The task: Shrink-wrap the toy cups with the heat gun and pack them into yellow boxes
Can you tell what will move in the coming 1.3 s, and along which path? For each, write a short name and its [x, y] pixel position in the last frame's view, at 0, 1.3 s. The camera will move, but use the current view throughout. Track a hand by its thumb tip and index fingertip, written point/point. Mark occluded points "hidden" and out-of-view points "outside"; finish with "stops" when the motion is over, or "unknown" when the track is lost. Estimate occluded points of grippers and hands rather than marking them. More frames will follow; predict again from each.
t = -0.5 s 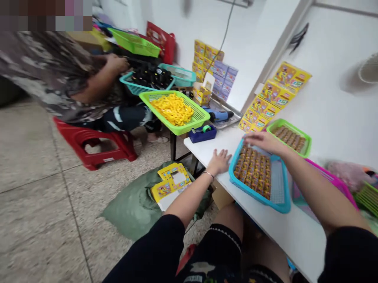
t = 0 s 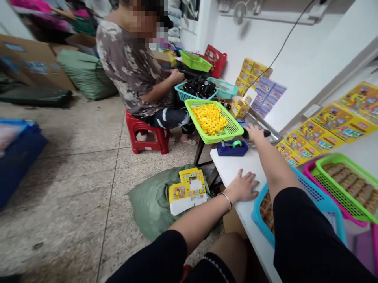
left hand: [259, 192]/[258, 182] [255, 186]/[258, 180]
right hand: [248, 140]/[242, 128] outside

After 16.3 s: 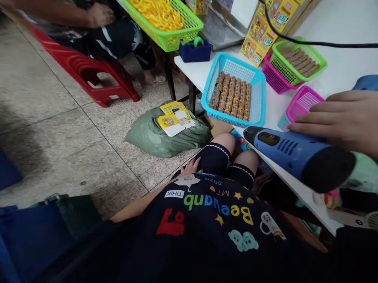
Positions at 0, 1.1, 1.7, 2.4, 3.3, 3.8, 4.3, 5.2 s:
blue heat gun: [298, 156] [223, 154] [312, 86] [340, 52] [277, 61] [264, 61] [283, 75] [360, 4]
blue plastic basket of toy cups: [234, 91] [234, 91] [234, 91] [241, 87] [239, 82] [239, 82] [239, 82] [249, 71]
left hand: [204, 167]/[203, 155] [198, 174]/[199, 161] [202, 130]/[206, 122] [216, 107]/[221, 107] [189, 136]/[182, 140] [193, 136]/[189, 140] [200, 135]/[197, 136] [231, 83]/[230, 79]
right hand: [322, 130]/[293, 129] [237, 148]/[236, 145] [300, 107]/[323, 98] [325, 79]/[356, 62] [273, 80]/[288, 65] [260, 80]/[266, 60] [280, 93]/[289, 70] [330, 41]/[364, 7]

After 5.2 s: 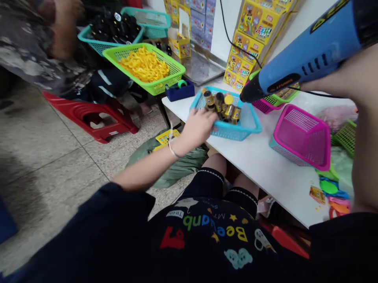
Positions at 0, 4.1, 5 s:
blue heat gun: [310, 53] [270, 77] [248, 83]
left hand: [213, 121]/[212, 118] [214, 140]/[214, 141] [199, 154]/[198, 144]
right hand: [293, 83]/[315, 53] [268, 95]/[282, 90] [250, 100]/[261, 91]

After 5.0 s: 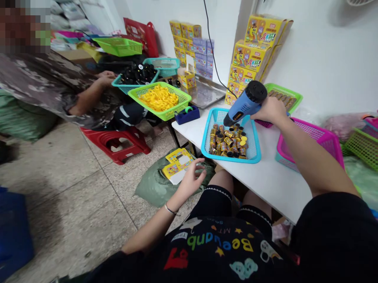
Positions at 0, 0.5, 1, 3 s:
blue heat gun: [246, 104] [272, 111] hidden [213, 100]
blue plastic basket of toy cups: [231, 137] [230, 137] [230, 136] [216, 164]
left hand: [205, 170]/[204, 161] [207, 156]/[202, 146] [213, 153]/[205, 143] [189, 186]/[192, 173]
right hand: [249, 118]/[259, 108] [275, 122]/[284, 110] unknown

